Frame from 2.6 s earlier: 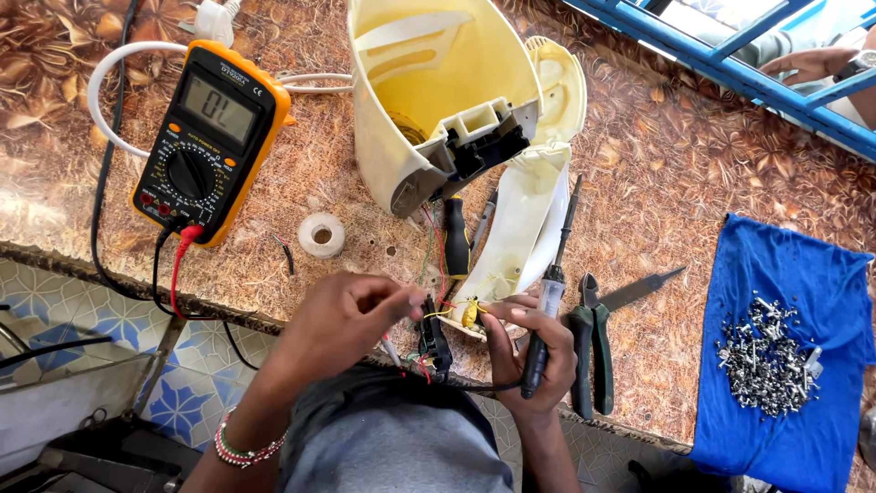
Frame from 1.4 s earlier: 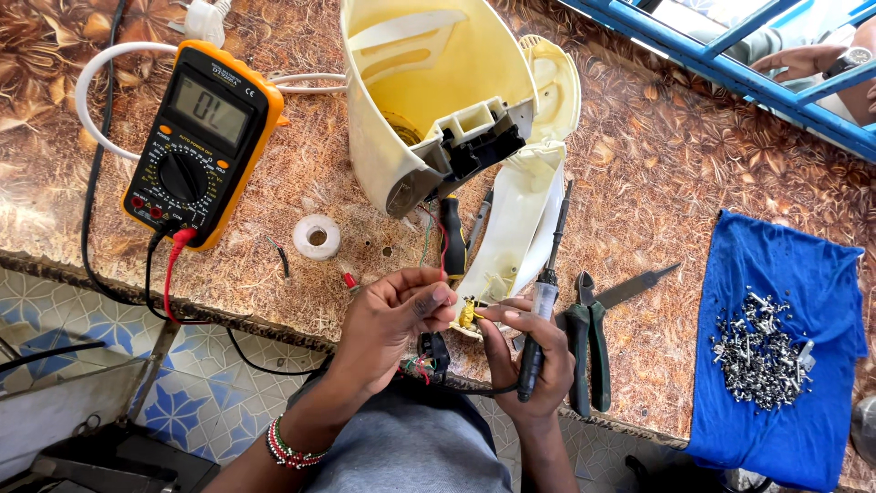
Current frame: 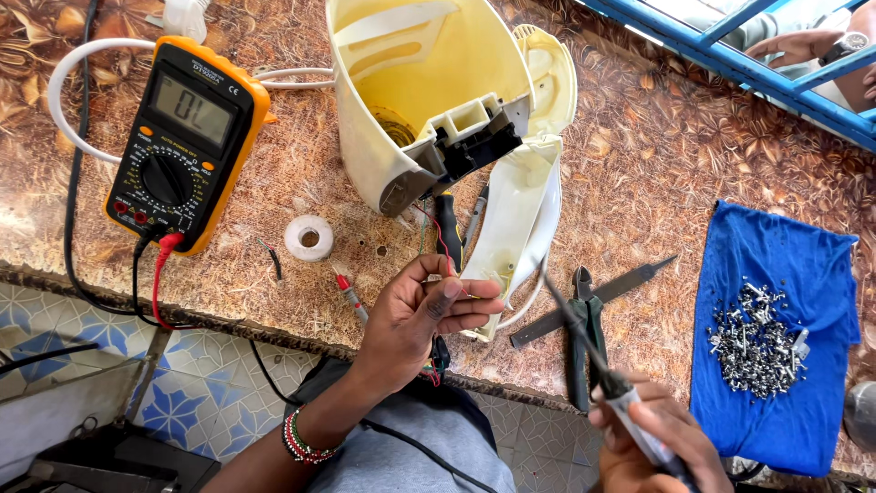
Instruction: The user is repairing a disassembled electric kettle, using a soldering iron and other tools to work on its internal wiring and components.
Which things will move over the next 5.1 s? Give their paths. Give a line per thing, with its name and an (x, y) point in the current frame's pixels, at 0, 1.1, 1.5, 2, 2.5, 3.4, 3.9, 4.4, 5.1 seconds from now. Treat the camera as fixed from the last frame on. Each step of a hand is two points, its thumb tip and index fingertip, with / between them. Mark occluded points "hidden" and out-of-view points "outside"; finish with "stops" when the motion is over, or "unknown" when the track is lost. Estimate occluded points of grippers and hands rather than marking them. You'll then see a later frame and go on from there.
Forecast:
soldering iron: (623, 401) (582, 394) (579, 392) (602, 397) (605, 394) (532, 286) (533, 286) (556, 298) (422, 367)
thin red wire: (443, 246) (444, 248) (442, 247) (442, 246) (443, 246) (445, 246) (443, 247) (421, 255) (421, 255)
thin yellow wire: (472, 296) (473, 297) (473, 297) (473, 295) (474, 294) (470, 298) (471, 301) (442, 325) (442, 325)
left hand: (452, 282)/(453, 279) (454, 280)/(452, 276) (454, 281)/(453, 274) (454, 280)/(451, 276) (453, 279)/(452, 276) (451, 282)/(453, 278) (462, 294)/(437, 273) (396, 310)/(402, 306) (444, 457)/(428, 349)
right hand: (673, 450)/(647, 401) (618, 452)/(600, 385) (614, 449)/(599, 386) (656, 459)/(628, 391) (656, 463)/(631, 391) (486, 319)/(507, 323) (487, 319)/(504, 323) (504, 327)/(521, 324) (433, 473)/(413, 421)

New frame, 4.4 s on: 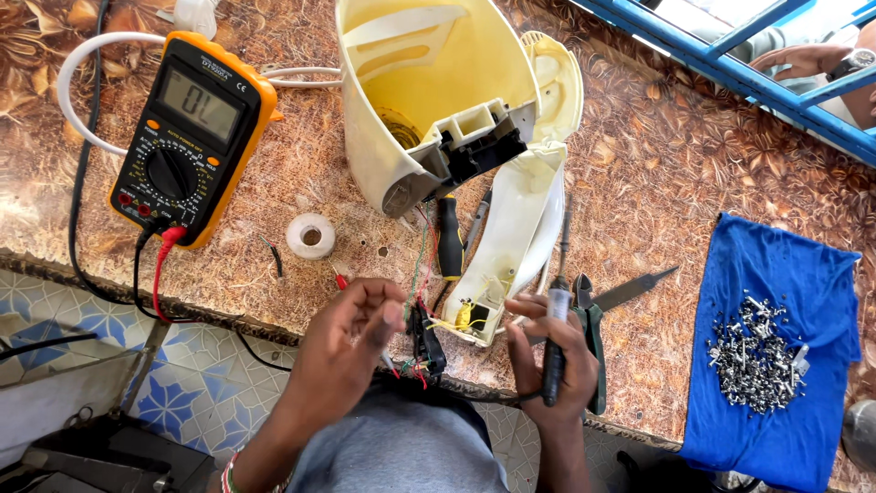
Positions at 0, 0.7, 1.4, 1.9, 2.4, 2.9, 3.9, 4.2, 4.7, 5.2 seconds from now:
soldering iron: (557, 304) (422, 368) (380, 326) (333, 341) (326, 332) (333, 331) (319, 325) (316, 322) (302, 365) (314, 396)
green-handled cutting pliers: (590, 333) (590, 333) (585, 327) (499, 391) (458, 389) (456, 386) (456, 398) (455, 385) (547, 355) (558, 377)
black kettle connector with wires: (427, 346) (427, 346) (427, 346) (415, 368) (415, 369) (419, 367) (416, 368) (417, 369) (402, 360) (402, 360)
left hand: (398, 310)/(404, 306) (440, 459)/(428, 351) (456, 384)/(411, 366) (404, 356)/(366, 369) (401, 363)/(363, 365) (404, 363)/(370, 364) (395, 357)/(361, 359) (388, 351)/(356, 355) (381, 358)/(351, 344) (399, 373)/(343, 365)
right hand: (504, 331)/(522, 329) (429, 474)/(412, 421) (569, 355)/(596, 345) (503, 436)/(488, 420) (452, 433)/(446, 437) (448, 421)/(444, 424) (447, 432)/(444, 430) (448, 421)/(447, 414) (513, 388)/(507, 377) (523, 393)/(516, 386)

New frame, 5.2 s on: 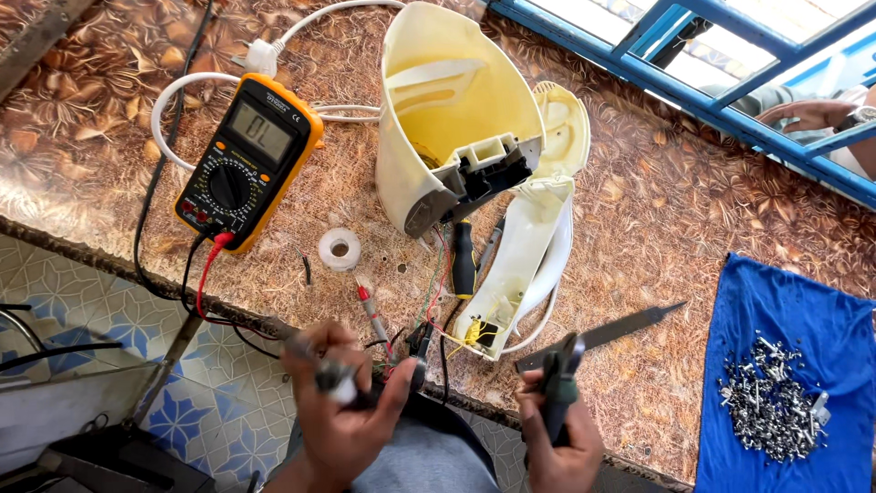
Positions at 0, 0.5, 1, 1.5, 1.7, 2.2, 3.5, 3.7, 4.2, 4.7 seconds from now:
soldering iron: (335, 379) (434, 353) (445, 332) (475, 322) (479, 331) (474, 342) (492, 305) (496, 305) (496, 305) (515, 293)
green-handled cutting pliers: (558, 388) (534, 395) (541, 372) (557, 340) (559, 345) (565, 360) (541, 382) (541, 381) (546, 382) (542, 376)
thin yellow wire: (454, 338) (454, 338) (499, 351) (513, 357) (513, 352) (518, 353) (526, 334) (528, 332) (532, 333) hidden
left hand: (411, 367)/(363, 354) (459, 372)/(440, 341) (483, 353)/(472, 349) (522, 371)/(517, 336) (516, 356)/(521, 341) (516, 363)/(509, 348) (521, 336)/(523, 339) (523, 335)/(524, 339) (525, 333)/(528, 338) (535, 323)/(532, 332)
right hand: (525, 402)/(519, 397) (513, 405)/(527, 403) (512, 385)/(511, 370) (518, 358)/(522, 344) (522, 359)/(524, 341) (527, 368)/(527, 361) (532, 394)/(540, 385) (531, 394)/(540, 385) (535, 396)/(539, 388) (525, 387)/(542, 391)

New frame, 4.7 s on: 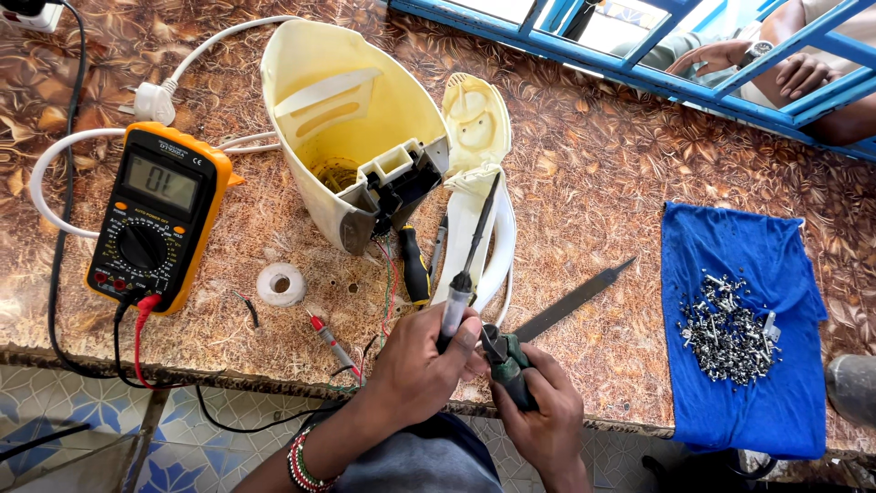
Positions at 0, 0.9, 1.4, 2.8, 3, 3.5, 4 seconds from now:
soldering iron: (458, 293) (459, 270) (467, 275) (484, 342) (420, 390) (312, 382) (367, 345)
green-handled cutting pliers: (508, 364) (513, 355) (509, 360) (548, 312) (563, 347) (557, 357) (578, 362)
left hand: (481, 320)/(484, 327) (491, 306)/(477, 317) (497, 309)/(482, 328) (490, 363)/(507, 314) (431, 416)/(467, 394) (349, 377)/(359, 362) (379, 359)/(389, 363)
right hand: (493, 379)/(511, 379) (488, 368)/(485, 378) (488, 367)/(489, 379) (536, 337)/(553, 322) (565, 349)/(555, 346) (535, 358)/(537, 356) (550, 364)/(550, 356)

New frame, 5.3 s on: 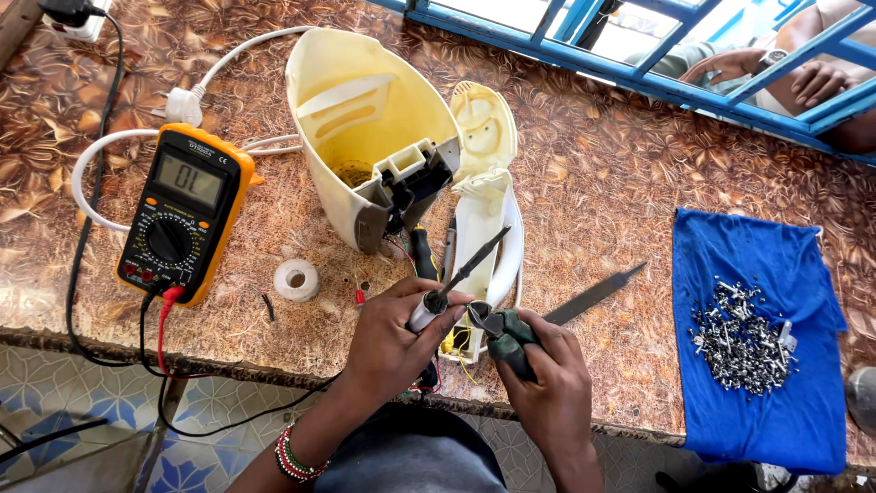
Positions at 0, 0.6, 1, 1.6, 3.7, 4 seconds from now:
soldering iron: (431, 305) (440, 285) (464, 255) (492, 262) (658, 379) (628, 400)
green-handled cutting pliers: (506, 338) (505, 332) (496, 328) (490, 374) (529, 310) (529, 310)
thin red wire: (408, 260) (410, 255) (412, 249) (421, 270) (449, 380) (449, 380)
left hand: (461, 310)/(468, 298) (464, 297)/(468, 289) (484, 275)/(467, 309) (494, 278)/(480, 291) (331, 310)/(249, 256) (308, 289)/(278, 271)
right hand: (493, 351)/(512, 351) (492, 345)/(508, 356) (473, 344)/(480, 373) (471, 346)/(471, 370) (684, 454)/(630, 457) (651, 400)/(590, 411)

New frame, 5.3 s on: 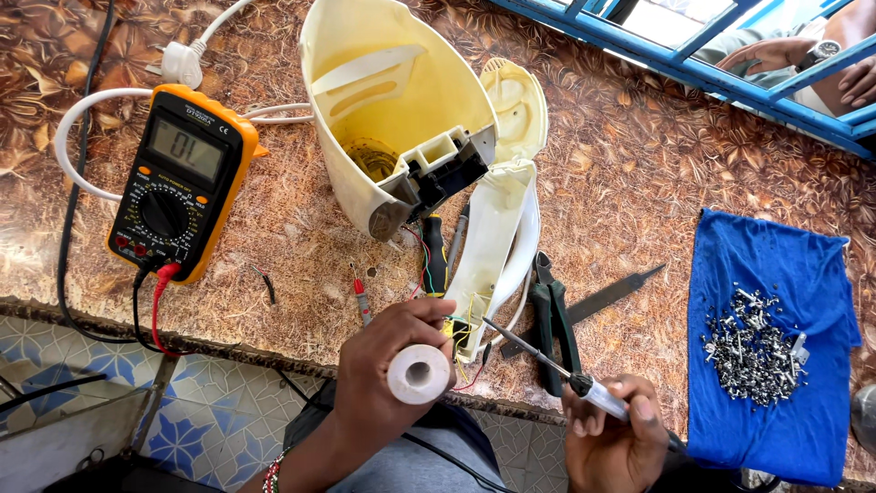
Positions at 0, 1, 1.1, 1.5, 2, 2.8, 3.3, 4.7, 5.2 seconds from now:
soldering iron: (589, 389) (565, 360) (565, 360) (567, 359) (562, 357) (561, 358) (561, 358) (625, 384) (625, 394)
white solder spool: (418, 374) (402, 366) (402, 366) (401, 365) (402, 366) (404, 367) (403, 367) (420, 463) (444, 427)
left hand: (457, 360)/(449, 350) (442, 341)/(429, 336) (443, 341)/(430, 337) (441, 338)/(429, 334) (441, 341)/(431, 337) (443, 346)/(431, 340) (444, 348)/(433, 340) (447, 474)/(455, 462) (457, 436)/(471, 400)
right hand: (639, 405)/(612, 395) (618, 357)/(575, 352) (618, 356)/(574, 355) (619, 355)/(578, 353) (614, 354)/(574, 350) (612, 353)/(574, 351) (612, 354)/(574, 352) (690, 399)/(644, 388) (691, 409)/(644, 398)

